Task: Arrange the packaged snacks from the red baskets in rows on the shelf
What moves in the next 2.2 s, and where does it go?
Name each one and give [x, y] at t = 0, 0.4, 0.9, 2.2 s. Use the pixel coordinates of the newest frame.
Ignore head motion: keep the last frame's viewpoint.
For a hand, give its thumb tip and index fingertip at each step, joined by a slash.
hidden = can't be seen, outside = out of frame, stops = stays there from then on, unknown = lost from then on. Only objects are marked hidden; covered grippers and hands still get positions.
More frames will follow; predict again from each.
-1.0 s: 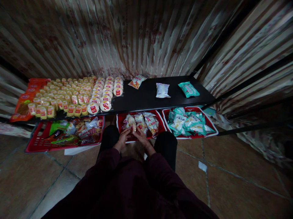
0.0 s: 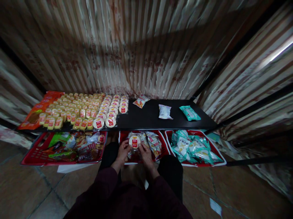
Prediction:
round white wrapped cake with red label: [135, 142] [131, 133] [127, 123] [124, 113]
left hand: [132, 146]/[130, 142] [129, 136]/[127, 133] [124, 127]/[122, 124] [124, 121]/[124, 114]

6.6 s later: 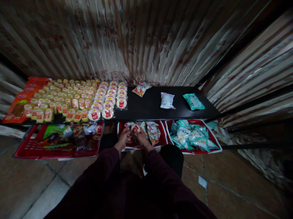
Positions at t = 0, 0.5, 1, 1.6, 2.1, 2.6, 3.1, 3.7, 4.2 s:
round white wrapped cake with red label: [136, 129] [135, 130] [135, 133] [133, 132] [133, 134] [134, 133] [133, 132] [133, 132] [129, 132]
left hand: [131, 132]/[130, 127] [130, 132]/[128, 132] [129, 135]/[128, 133] [130, 136]/[129, 132] [130, 134]/[129, 133] [130, 136]/[129, 131] [131, 134]/[127, 130] [131, 130]/[132, 131] [124, 129]/[129, 129]

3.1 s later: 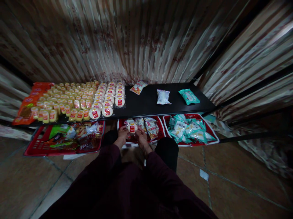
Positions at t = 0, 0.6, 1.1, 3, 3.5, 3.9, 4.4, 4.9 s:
round white wrapped cake with red label: [132, 128] [132, 127] [128, 128] [133, 124] [126, 110] [123, 107] stops
left hand: [130, 130]/[126, 127] [130, 126]/[131, 127] [124, 126]/[128, 126] [129, 129]/[129, 123] [121, 115]/[121, 109] [119, 111]/[118, 105] stops
right hand: [136, 130]/[138, 127] [134, 130]/[133, 126] [134, 131]/[133, 128] [137, 128]/[137, 124] [129, 113]/[130, 109] [126, 108]/[127, 105] stops

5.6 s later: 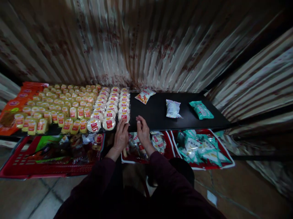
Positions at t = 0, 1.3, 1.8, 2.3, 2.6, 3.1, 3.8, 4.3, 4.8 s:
round white wrapped cake with red label: hidden [145, 147] [143, 152] [138, 151] [139, 151] [138, 148] [137, 152] stops
right hand: [139, 122]/[138, 117] [150, 150]/[152, 141] [151, 150]/[150, 144] [143, 156]/[141, 147] [145, 154]/[142, 147] [146, 153]/[144, 147] [145, 156]/[141, 149] [142, 160]/[139, 150] [143, 158]/[139, 151]

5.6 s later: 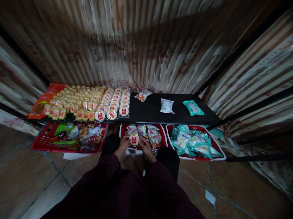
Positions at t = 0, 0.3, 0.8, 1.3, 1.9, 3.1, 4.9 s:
round white wrapped cake with red label: [134, 139] [135, 138] [132, 131] [127, 124] [125, 116] stops
left hand: [132, 139]/[130, 138] [132, 138]/[130, 135] [128, 134]/[128, 130] [122, 126]/[122, 124] [120, 120]/[121, 115] [121, 120]/[123, 114] unknown
right hand: [139, 141]/[138, 137] [139, 140]/[139, 136] [137, 133]/[138, 130] [132, 126]/[133, 123] [128, 118]/[130, 116] [129, 111]/[132, 107] [126, 138]/[127, 137]

